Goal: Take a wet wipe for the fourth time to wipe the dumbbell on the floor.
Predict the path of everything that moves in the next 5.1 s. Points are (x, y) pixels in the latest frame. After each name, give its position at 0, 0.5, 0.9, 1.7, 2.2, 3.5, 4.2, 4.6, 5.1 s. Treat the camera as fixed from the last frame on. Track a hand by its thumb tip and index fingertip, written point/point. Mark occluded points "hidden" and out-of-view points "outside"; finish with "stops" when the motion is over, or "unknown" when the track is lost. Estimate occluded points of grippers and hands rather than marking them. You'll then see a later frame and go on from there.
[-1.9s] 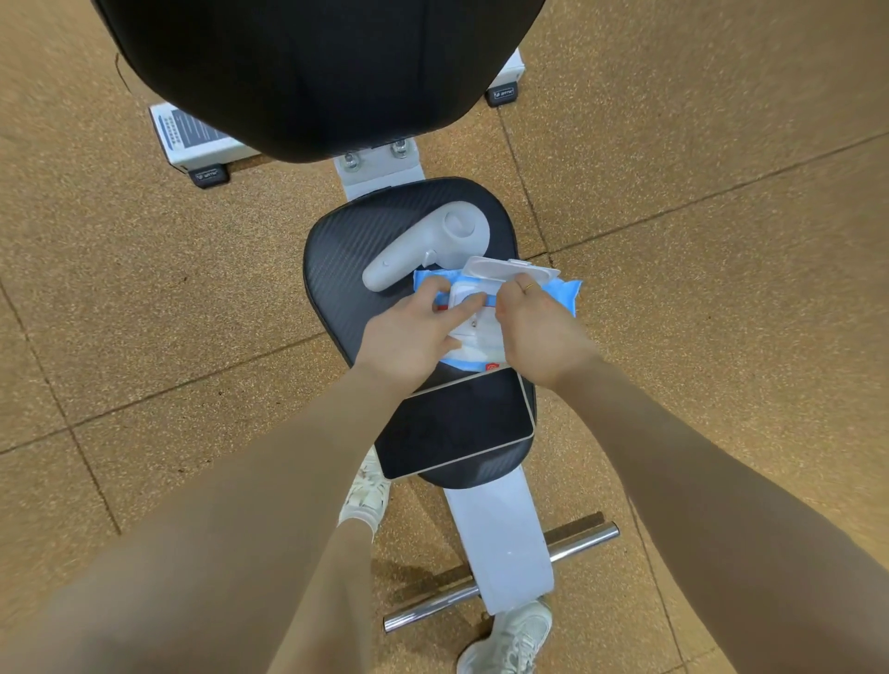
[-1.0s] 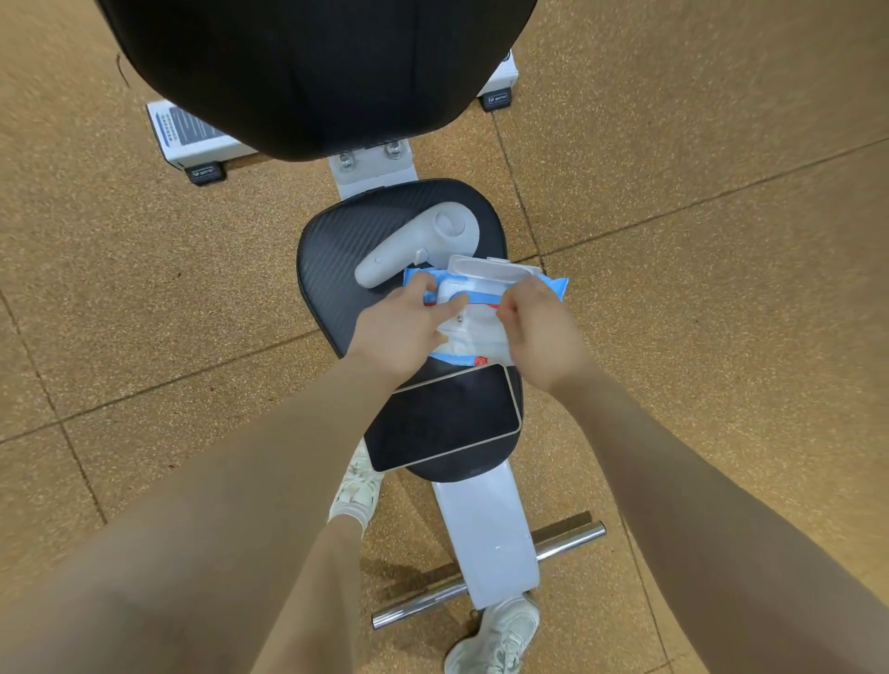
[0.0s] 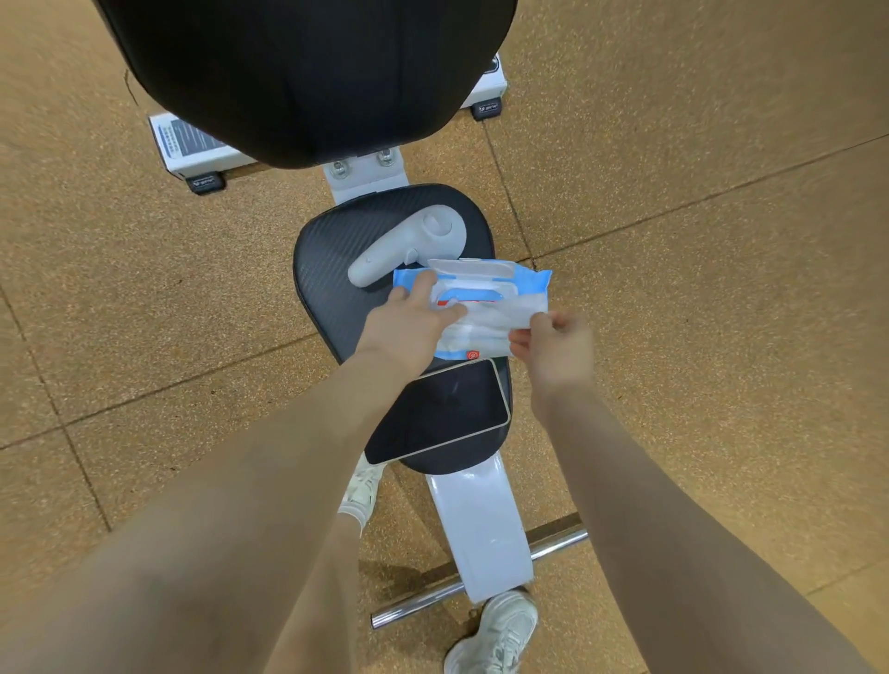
blue and white wet wipe pack: (471, 308) (470, 309) (471, 307) (468, 312) (468, 312) (457, 307) (456, 303) (456, 297) (461, 305)
white wet wipe: (515, 311) (483, 313) (496, 311) (476, 287) (478, 284) (660, 312) (499, 331) (468, 316) (488, 315)
left hand: (425, 333)/(464, 293) (440, 327)/(463, 294) (445, 326)/(465, 296) (447, 292)/(454, 304) (462, 302)/(466, 294) (436, 297)/(435, 289) (445, 310)/(453, 306) (446, 301)/(443, 307) (446, 310)/(450, 303)
right hand: (539, 323)/(534, 312) (499, 303)/(512, 288) (512, 314)/(514, 309) (495, 285)/(499, 291) (488, 304)/(484, 286) (721, 279)/(697, 273) (508, 328)/(506, 335) (479, 313)/(472, 284) (513, 318)/(496, 291)

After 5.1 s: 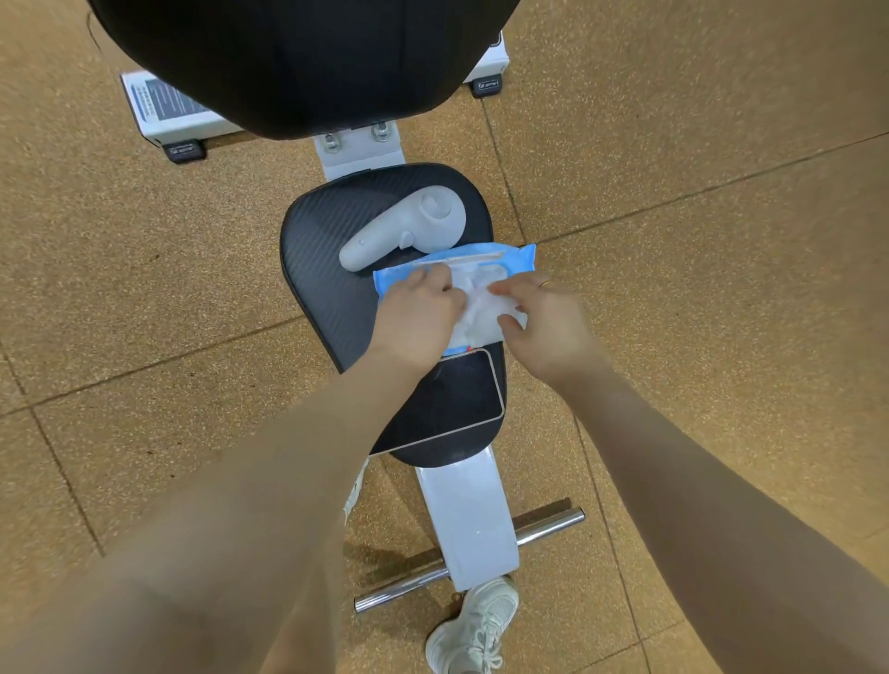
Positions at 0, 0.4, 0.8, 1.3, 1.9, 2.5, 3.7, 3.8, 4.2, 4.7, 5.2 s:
blue and white wet wipe pack: (457, 295) (463, 292) (454, 295) (478, 290) (478, 290) (478, 290) hidden hidden hidden hidden hidden
white wet wipe: (486, 306) (529, 312) (542, 335) (687, 428) hidden hidden outside outside outside outside outside
left hand: (442, 299)/(445, 292) (440, 298)/(460, 300) (439, 336)/(456, 299) (692, 418)/(686, 365) unknown
right hand: (512, 310)/(495, 281) (529, 293)/(537, 280) (532, 310)/(524, 294) (662, 389)/(689, 395) unknown

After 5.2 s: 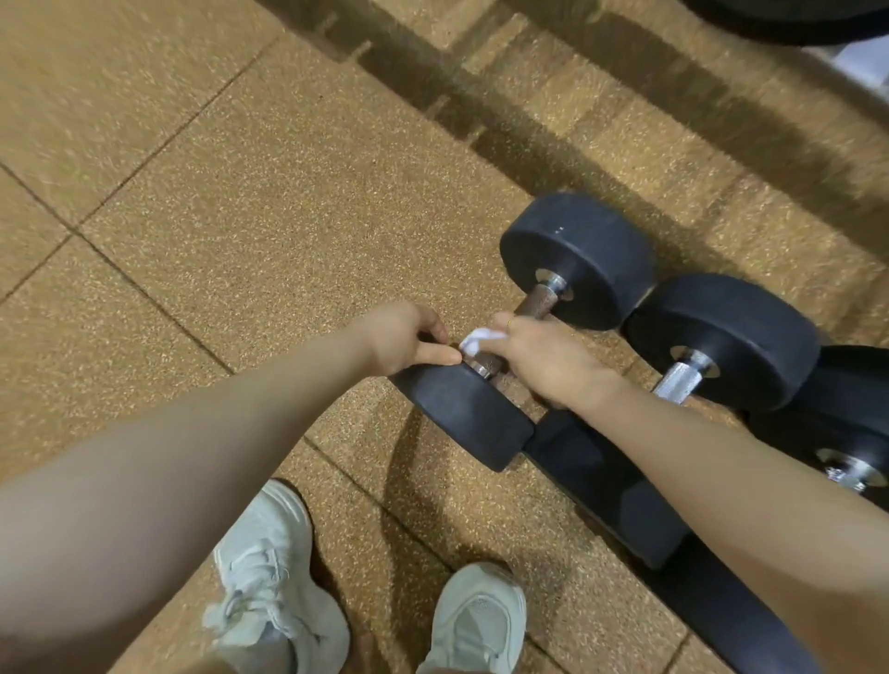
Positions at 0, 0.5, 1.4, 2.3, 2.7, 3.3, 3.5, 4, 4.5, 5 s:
white wet wipe: (479, 341) (480, 342) (533, 288) (550, 321) (507, 383) (520, 304) (511, 298) (490, 327) (574, 325) (562, 314)
left hand: (460, 355)/(447, 342) (460, 355)/(444, 338) (455, 360)/(448, 349) (455, 360)/(464, 337) (459, 360)/(467, 345) (456, 363)/(455, 352) stops
right hand: (503, 347)/(473, 336) (491, 364)/(474, 355) (534, 314)/(528, 291) (555, 310)/(546, 302) (510, 385)/(505, 376) (526, 320)/(521, 306) (520, 314)/(507, 298) (512, 320)/(493, 317) (592, 329)/(590, 323) (549, 321)/(552, 307)

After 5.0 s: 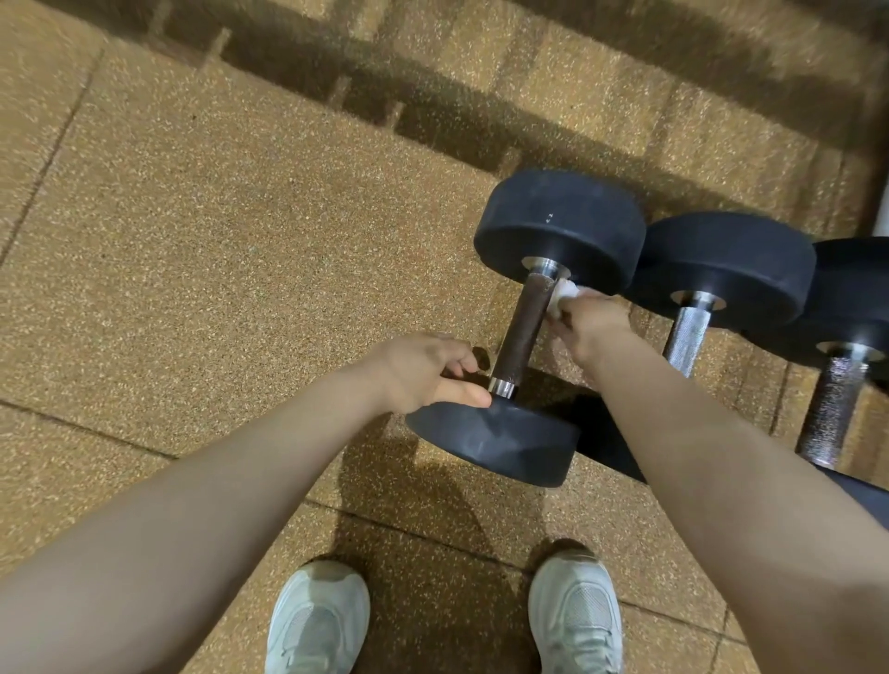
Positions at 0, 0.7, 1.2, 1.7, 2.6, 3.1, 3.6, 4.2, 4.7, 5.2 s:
white wet wipe: (563, 296) (497, 259) (498, 269) (556, 285) (730, 379) (660, 318) (679, 318) (682, 316) (707, 335) (711, 333)
left hand: (491, 398)/(475, 371) (489, 398)/(475, 372) (487, 397)/(476, 373) (487, 399)/(479, 375) (679, 431)/(665, 395) (665, 443)/(635, 401) (676, 441)/(629, 397) (675, 443)/(630, 403) (672, 441)/(633, 404) (677, 445)/(639, 402)
right hand: (552, 308)/(548, 290) (527, 285)/(502, 263) (534, 281)/(512, 265) (567, 296)/(548, 296) (736, 389)/(738, 375) (692, 363)/(676, 337) (702, 333)/(688, 323) (708, 326)/(684, 317) (703, 344)/(708, 340) (712, 339)/(720, 336)

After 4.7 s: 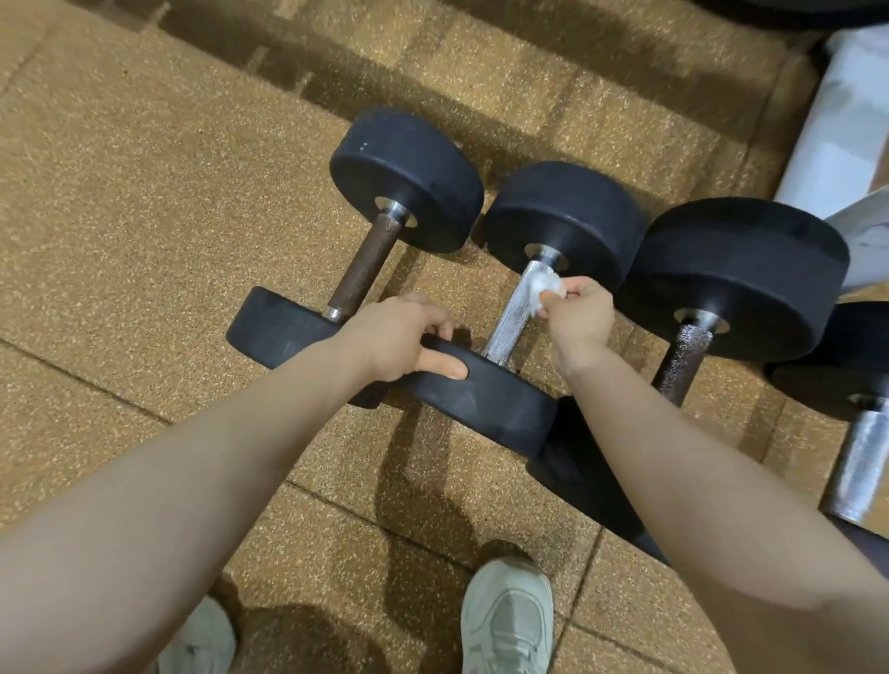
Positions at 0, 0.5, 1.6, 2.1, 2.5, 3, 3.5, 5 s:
white wet wipe: (546, 288) (550, 286) (554, 294) (550, 269) (508, 298) (499, 269) (503, 275) (547, 322)
right hand: (547, 299)/(544, 291) (556, 295)/(553, 286) (547, 309)/(546, 289) (563, 271)/(554, 268) (528, 295)/(504, 292) (523, 265)/(507, 260) (523, 268)/(500, 269) (548, 326)/(536, 317)

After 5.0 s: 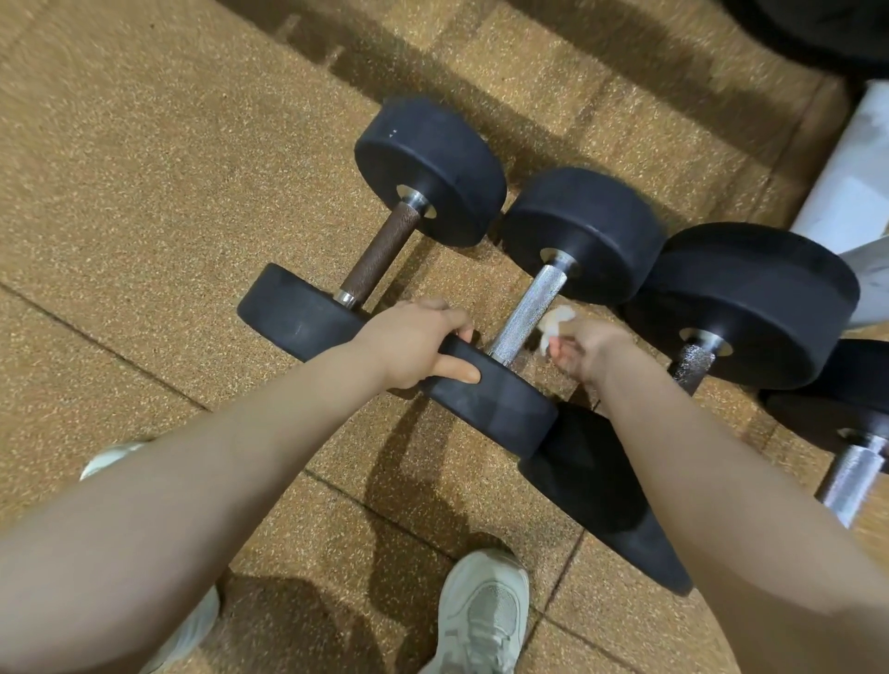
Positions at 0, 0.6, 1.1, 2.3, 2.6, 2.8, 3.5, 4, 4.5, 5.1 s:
white wet wipe: (554, 327) (572, 284) (558, 289) (495, 350) (544, 280) (505, 356) (692, 392) (756, 396) (741, 395) (759, 408)
left hand: (480, 373)/(465, 335) (477, 373)/(464, 336) (476, 374)/(465, 338) (479, 373)/(466, 334) (479, 377)/(465, 340) (478, 373)/(474, 328) (703, 371)/(698, 370) (741, 331)/(737, 359) (692, 386)/(731, 341) (738, 400)/(735, 416)
right hand: (554, 331)/(543, 321) (569, 286)/(560, 289) (580, 278)/(569, 277) (510, 355)/(491, 356) (567, 297)/(542, 282) (535, 355)/(509, 351) (726, 396)/(734, 374) (846, 373)/(805, 410) (813, 387)/(823, 388) (787, 408)/(802, 409)

